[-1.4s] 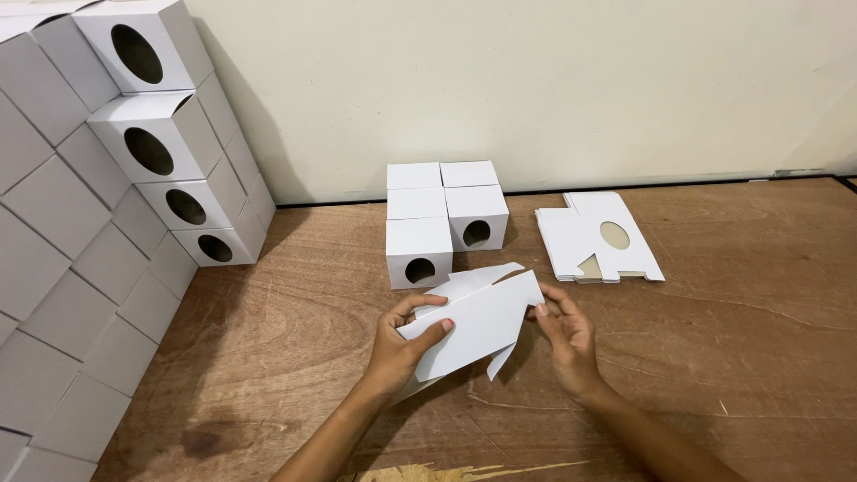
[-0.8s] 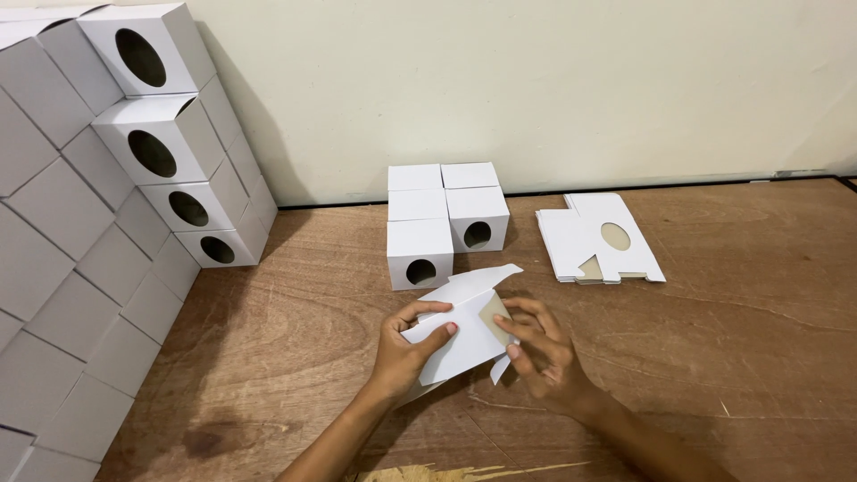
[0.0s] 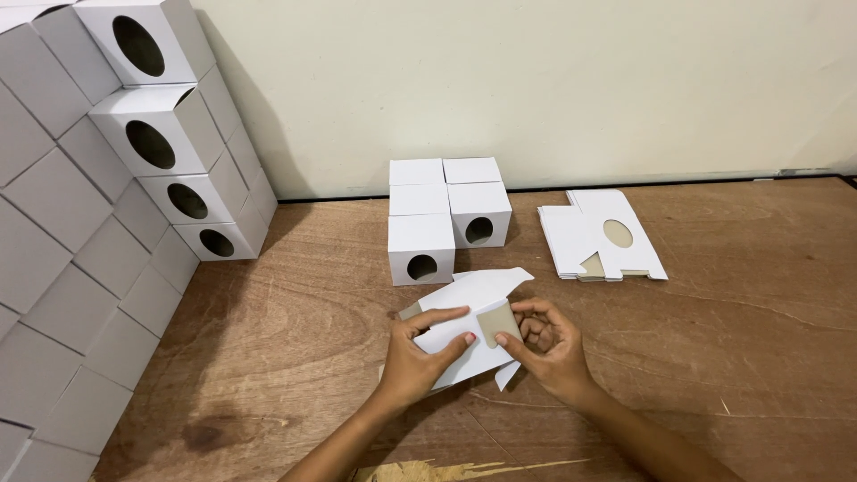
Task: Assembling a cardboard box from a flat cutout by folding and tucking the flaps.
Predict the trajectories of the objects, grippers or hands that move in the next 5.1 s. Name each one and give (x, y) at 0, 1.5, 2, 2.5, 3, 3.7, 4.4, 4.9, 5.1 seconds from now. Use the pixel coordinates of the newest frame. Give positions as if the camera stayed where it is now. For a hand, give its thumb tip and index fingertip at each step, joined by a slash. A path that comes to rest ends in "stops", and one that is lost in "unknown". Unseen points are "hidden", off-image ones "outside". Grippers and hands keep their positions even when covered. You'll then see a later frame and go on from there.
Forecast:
white cardboard box cutout with oval window: (465, 332) (473, 348) stops
left hand: (473, 334)/(469, 311) (484, 346)/(472, 329) (481, 342)/(471, 326) (480, 341)/(471, 328) (481, 341)/(471, 328) stops
right hand: (500, 341)/(512, 312) (513, 329)/(503, 342) (506, 337)/(500, 340) (504, 339)/(496, 340) (504, 337)/(497, 344) (515, 329)/(511, 351) (505, 338)/(500, 359) (506, 338)/(505, 364) (517, 335)/(513, 366)

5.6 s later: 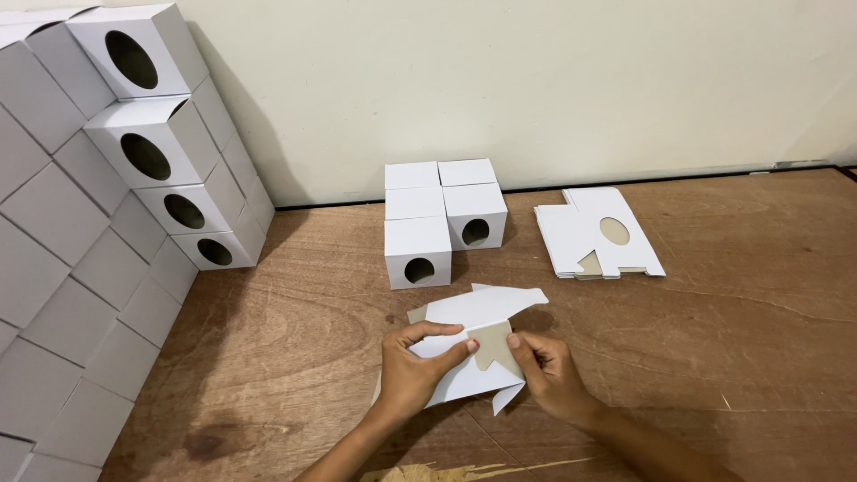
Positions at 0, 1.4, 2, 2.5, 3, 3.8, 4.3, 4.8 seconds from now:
white cardboard box cutout with oval window: (465, 347) (459, 336) (461, 335) (461, 338) (461, 339) (470, 313) (477, 310) (466, 326)
left hand: (474, 343)/(465, 329) (468, 335)/(456, 323) (461, 329)/(449, 316) (461, 329)/(449, 316) (461, 329)/(449, 316) (477, 363)/(493, 355) (457, 333)/(450, 296) (439, 324)/(453, 311)
right hand: (511, 342)/(506, 370) (506, 347)/(489, 350) (505, 350)/(483, 335) (504, 353)/(483, 341) (504, 350)/(487, 342) (519, 323)/(508, 314) (523, 319)/(516, 319) (514, 322)/(519, 331)

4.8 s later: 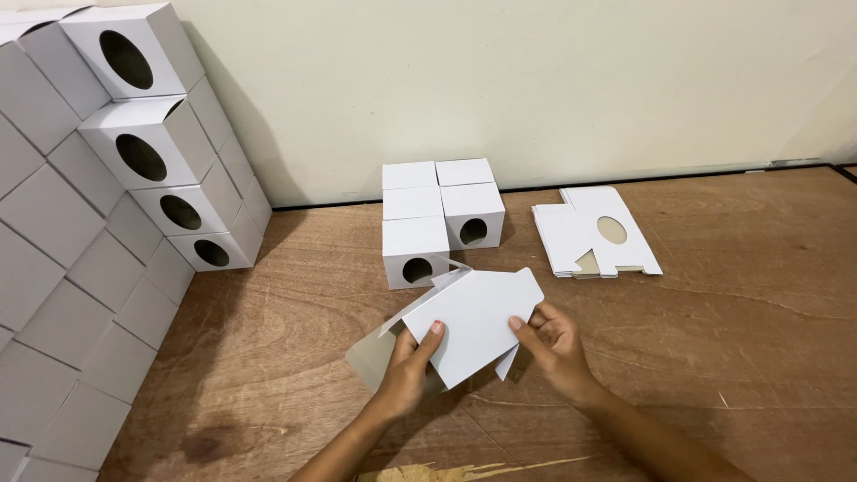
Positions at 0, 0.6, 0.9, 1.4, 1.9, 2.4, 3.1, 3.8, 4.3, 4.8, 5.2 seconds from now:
white cardboard box cutout with oval window: (465, 325) (459, 328) (451, 335) (450, 338) (456, 344) (459, 345) (466, 353) (467, 354) (457, 335) (456, 332) (451, 326)
left hand: (438, 324)/(452, 311) (446, 324)/(461, 322) (450, 329)/(465, 325) (481, 352)/(474, 315) (480, 355)/(482, 328) (477, 355)/(482, 334) (486, 363)/(493, 349) (487, 363)/(491, 349) (477, 350)/(475, 343) stops
right hand: (513, 321)/(518, 331) (523, 327)/(522, 310) (516, 362)/(491, 331) (491, 365)/(489, 351) (502, 349)/(493, 324) (499, 349)/(491, 338) (512, 343)/(505, 340) (517, 341)/(513, 350) (506, 335)/(503, 341) (502, 339)/(502, 340) (498, 341)/(494, 338)

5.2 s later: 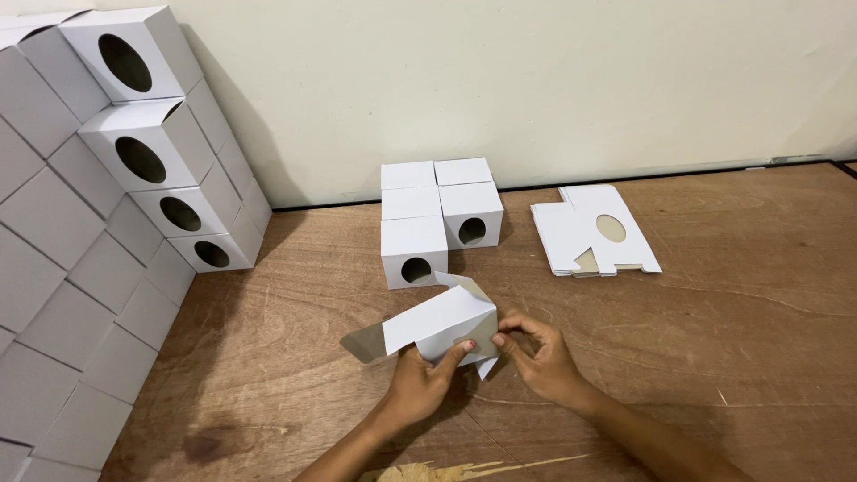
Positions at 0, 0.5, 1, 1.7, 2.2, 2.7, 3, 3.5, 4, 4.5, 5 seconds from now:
white cardboard box cutout with oval window: (449, 325) (444, 326) (439, 325) (437, 319) (439, 321) (441, 324) (447, 323) (450, 328) (440, 312) (463, 322) (468, 328)
left hand: (469, 346)/(477, 342) (466, 341)/(464, 325) (471, 332)/(464, 343) (459, 332)/(454, 320) (463, 332)/(458, 320) (468, 341)/(463, 311) (470, 341)/(469, 323) (438, 322)/(463, 310) (408, 305)/(427, 294) (447, 333)/(465, 332) (446, 330)/(459, 321)
right hand: (496, 340)/(491, 337) (491, 342)/(486, 336) (487, 338)/(482, 334) (489, 344)/(483, 338) (490, 344)/(489, 341) (493, 340)/(491, 340) (483, 351)/(494, 316) (474, 382)/(497, 310) (478, 375)/(496, 317) (531, 319)/(504, 307) (516, 341)/(489, 327)

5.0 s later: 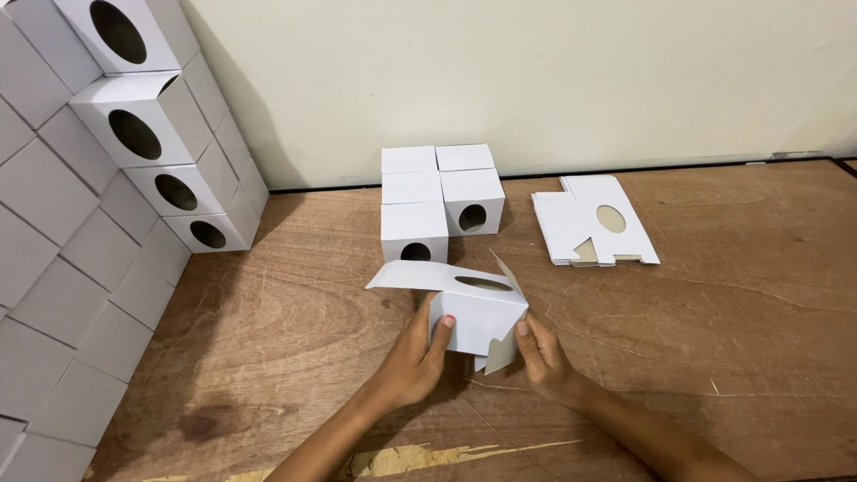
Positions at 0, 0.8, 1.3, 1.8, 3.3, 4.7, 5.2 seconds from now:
white cardboard box cutout with oval window: (471, 313) (473, 316) (470, 320) (470, 323) stops
left hand: (450, 314)/(462, 306) (461, 316)/(473, 316) (440, 303)/(467, 313) (449, 309)/(451, 338) (438, 305)/(434, 340) (434, 316)/(441, 338) (445, 304)/(426, 341)
right hand: (519, 327)/(491, 313) (510, 338)/(503, 351) (505, 343)/(498, 357) (500, 351)/(505, 365) (494, 360)/(502, 372) (499, 355)/(491, 363) (500, 353)/(506, 367)

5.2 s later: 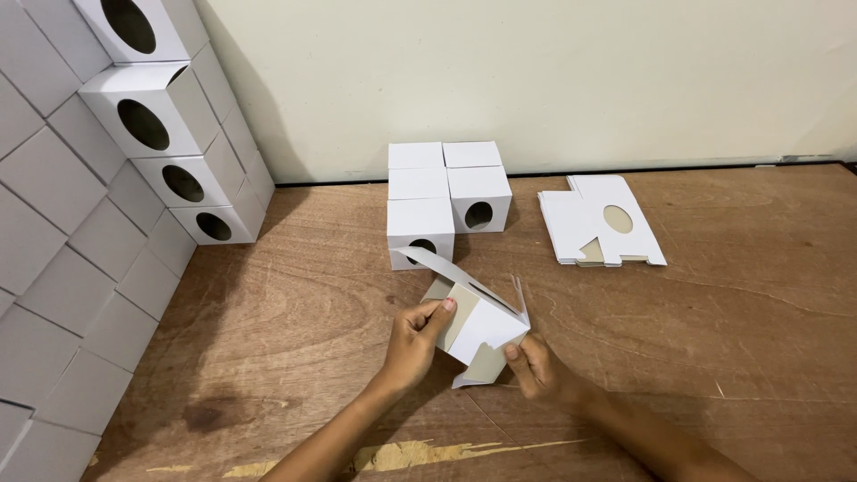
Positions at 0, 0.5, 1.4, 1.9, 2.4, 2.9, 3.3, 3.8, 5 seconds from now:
white cardboard box cutout with oval window: (478, 327) (479, 328) (490, 314) (493, 316) (499, 313) (492, 308) (489, 293) (467, 274) (475, 273)
left hand: (451, 302)/(431, 338) (439, 306)/(450, 338) (451, 303)/(476, 326) (451, 307)/(461, 340) (458, 315)/(461, 340) (475, 339)/(454, 282) (465, 328)/(463, 284) (426, 292)/(435, 319) (436, 337)/(469, 320)
right hand: (505, 351)/(511, 365) (511, 342)/(505, 358) (531, 326)/(507, 319) (533, 328)/(510, 326) (540, 325)/(516, 315) (527, 339)/(518, 349) (511, 354)/(505, 340) (495, 338)/(494, 326) (524, 292)/(520, 280)

